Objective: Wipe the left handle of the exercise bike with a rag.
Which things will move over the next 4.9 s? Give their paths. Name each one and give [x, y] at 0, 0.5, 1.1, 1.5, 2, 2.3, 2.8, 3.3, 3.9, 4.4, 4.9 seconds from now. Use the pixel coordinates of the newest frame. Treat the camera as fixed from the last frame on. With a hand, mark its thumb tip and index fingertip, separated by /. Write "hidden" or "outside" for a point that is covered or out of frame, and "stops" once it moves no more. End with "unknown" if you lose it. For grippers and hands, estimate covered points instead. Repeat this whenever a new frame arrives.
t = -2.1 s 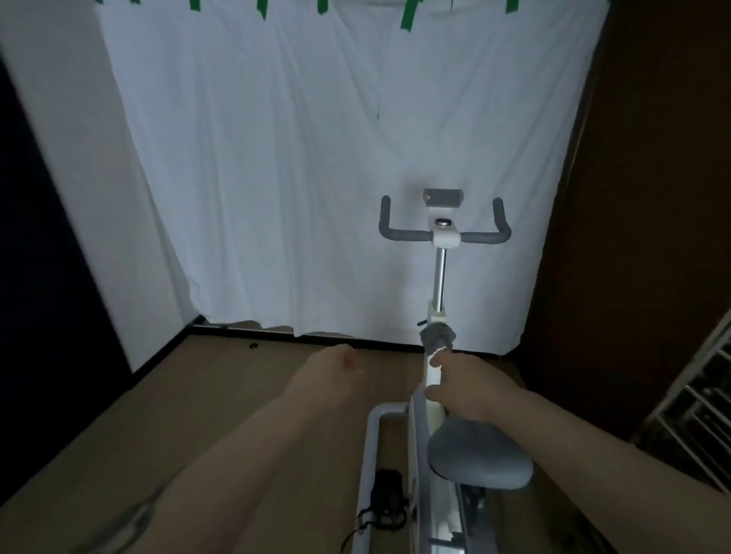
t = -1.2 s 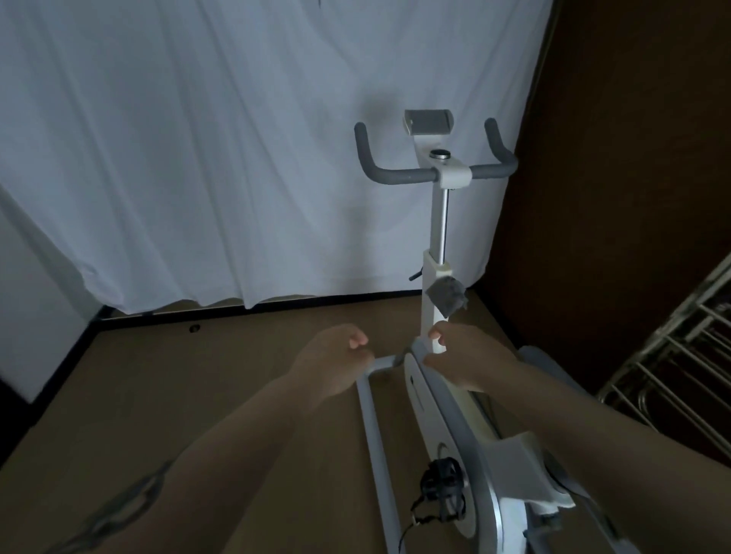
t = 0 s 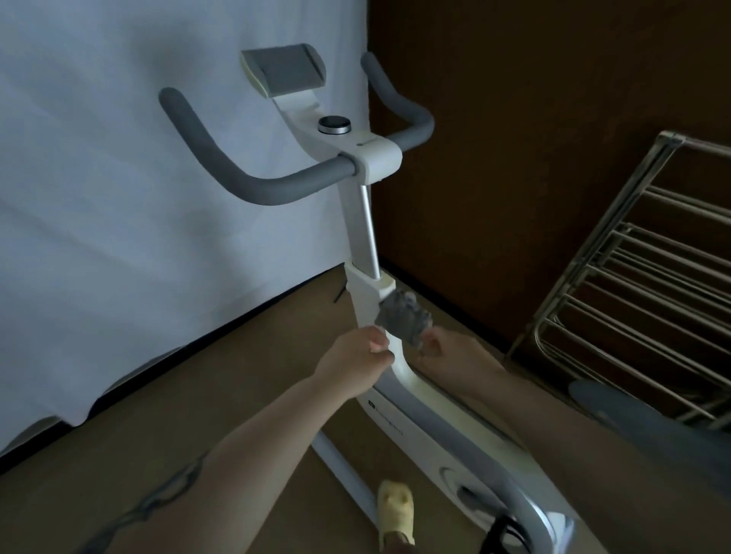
gray rag: [403, 316] [403, 316] [400, 314] [398, 305] [371, 252] [357, 214] [357, 170] [344, 169] [329, 172] [334, 160] [328, 167]
left hand: [390, 350]/[391, 339] [390, 310]/[391, 311] [383, 323]/[384, 323] [375, 317]/[377, 319] [349, 259]/[353, 262] [324, 202]/[328, 198] [319, 175]/[317, 167] [298, 175]/[299, 171] [296, 166]/[294, 159] [299, 167]/[301, 168] [300, 172]/[299, 172]
right hand: [413, 354]/[418, 350] [412, 311]/[412, 304] [397, 313]/[406, 304] [399, 301]/[406, 296] [373, 237]/[386, 220] [365, 187]/[373, 183] [360, 151]/[369, 129] [341, 168]/[341, 152] [326, 154]/[327, 151] [336, 148]/[339, 134] [325, 162]/[319, 151]

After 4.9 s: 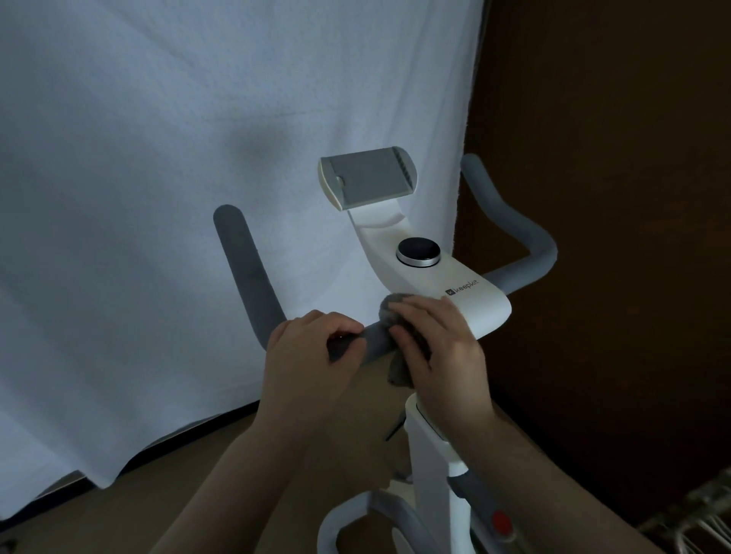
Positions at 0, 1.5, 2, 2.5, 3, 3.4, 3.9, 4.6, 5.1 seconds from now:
gray rag: [402, 331] [415, 324] [391, 340] [391, 348] [404, 362] [380, 369] [411, 367] [406, 359] [394, 346]
left hand: [361, 336]/[361, 329] [361, 337]/[362, 335] [358, 339]/[357, 336] [345, 344]/[350, 334] [346, 350]/[351, 335] [344, 346]/[350, 336] [340, 342]/[349, 338] [338, 344]/[347, 341] [351, 353]/[352, 340]
right hand: [398, 323]/[393, 304] [420, 318]/[409, 297] [392, 317]/[379, 314] [389, 347]/[393, 311] [426, 336]/[448, 342] [388, 347]/[408, 350] [393, 360]/[436, 334] [395, 348]/[420, 329] [391, 340]/[396, 313]

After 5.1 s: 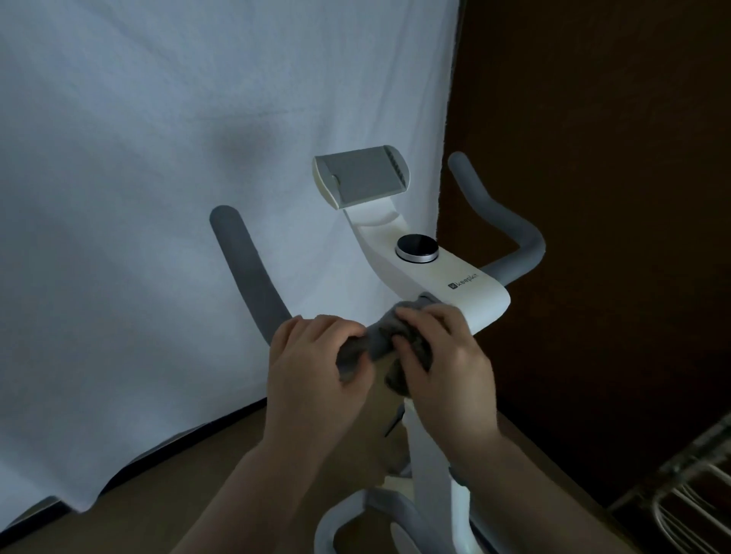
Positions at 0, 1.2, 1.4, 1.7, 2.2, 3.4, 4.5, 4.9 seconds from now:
gray rag: [404, 340] [369, 357] [358, 358] [329, 367] [316, 359] [401, 336] [380, 349] [397, 323]
left hand: [365, 349]/[363, 336] [317, 408]/[313, 368] [302, 410]/[304, 375] [292, 399]/[300, 367] [275, 388]/[282, 359] [354, 364]/[339, 343] [347, 364]/[353, 338] [318, 387]/[327, 350]
right hand: [401, 334]/[404, 308] [360, 348]/[356, 334] [354, 341]/[348, 329] [326, 357]/[320, 343] [318, 350]/[315, 338] [401, 332]/[388, 314] [383, 350]/[363, 331] [390, 307]/[378, 304]

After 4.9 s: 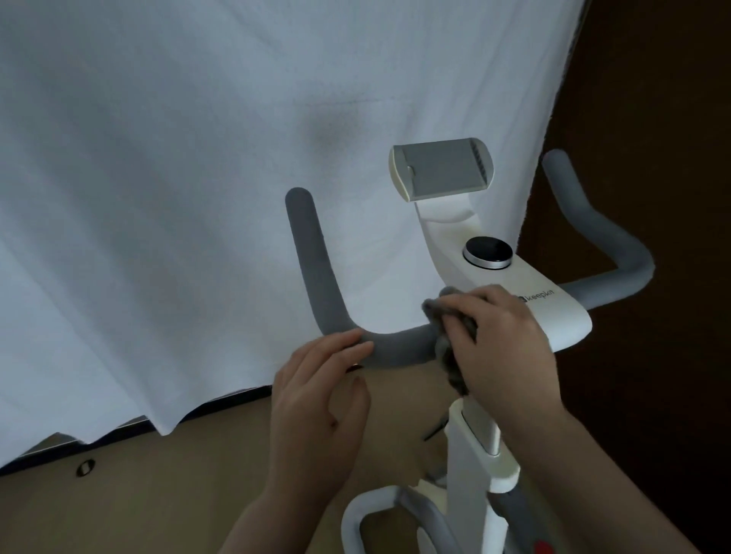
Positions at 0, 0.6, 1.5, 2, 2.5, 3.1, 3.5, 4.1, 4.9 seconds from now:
gray rag: [449, 329] [423, 378] [401, 343] [387, 351] [379, 340] [352, 324] [361, 329] [369, 338] [359, 335]
left hand: [355, 377]/[370, 343] [351, 389]/[369, 354] [361, 375]/[376, 340] [336, 370]/[337, 324] [329, 351]/[339, 323] [328, 329]/[327, 307] [338, 335]/[326, 314] [351, 353]/[323, 331] [336, 331]/[327, 308]
right hand: [444, 311]/[432, 306] [444, 355]/[461, 355] [405, 326]/[394, 328] [374, 329]/[368, 326] [365, 334]/[357, 313] [338, 304]/[325, 289] [348, 310]/[330, 294] [347, 319]/[332, 309] [345, 324]/[330, 304]

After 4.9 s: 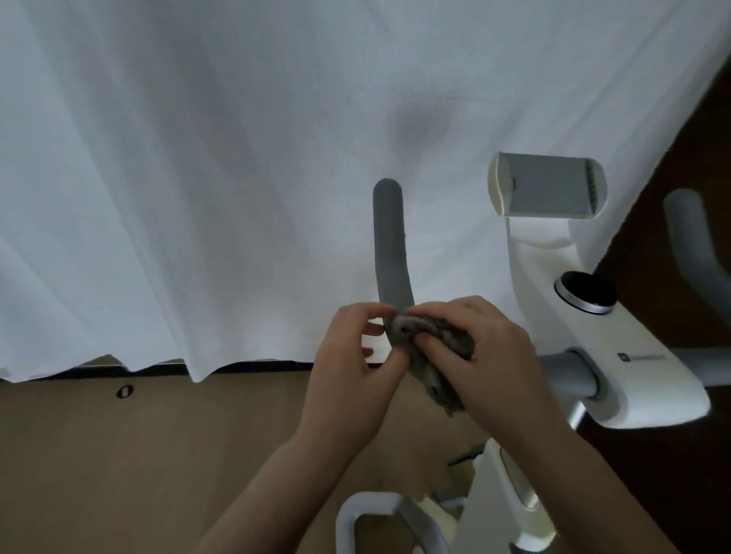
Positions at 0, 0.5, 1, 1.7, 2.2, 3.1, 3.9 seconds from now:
gray rag: [431, 352] [510, 365] [513, 383] [522, 393] [450, 365] [413, 332] [411, 331]
left hand: [407, 341]/[403, 314] [408, 348]/[420, 330] [449, 380]/[461, 364] [490, 373]/[493, 362] [424, 349]/[410, 325] [366, 298]/[386, 283] [374, 294]/[397, 284]
right hand: [418, 336]/[407, 311] [501, 351]/[505, 325] [515, 380]/[526, 338] [530, 373]/[524, 345] [438, 332]/[431, 309] [395, 307]/[389, 286] [407, 300]/[394, 291]

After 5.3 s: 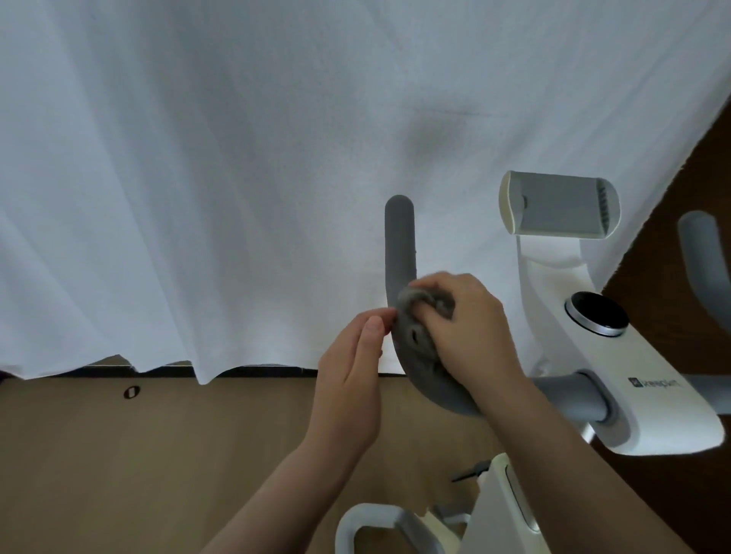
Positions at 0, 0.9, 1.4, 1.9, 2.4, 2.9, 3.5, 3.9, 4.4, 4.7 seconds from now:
gray rag: [419, 331] [398, 351] [446, 395] [522, 406] [527, 404] [483, 404] [501, 416] [465, 404] [446, 386] [473, 401]
left hand: [376, 317]/[408, 313] [353, 305]/[381, 307] [377, 327]/[412, 327] [467, 382]/[486, 384] [472, 368]/[488, 384] [462, 371]/[473, 354] [422, 370]/[443, 336] [409, 368]/[424, 336] [411, 368]/[418, 336] [412, 371]/[415, 335]
right hand: [413, 297]/[405, 290] [382, 356]/[383, 344] [440, 371]/[451, 352] [532, 376]/[542, 362] [535, 376]/[533, 361] [492, 379]/[483, 364] [494, 383]/[480, 371] [461, 375]/[443, 361] [428, 351]/[413, 340] [454, 368]/[436, 353]

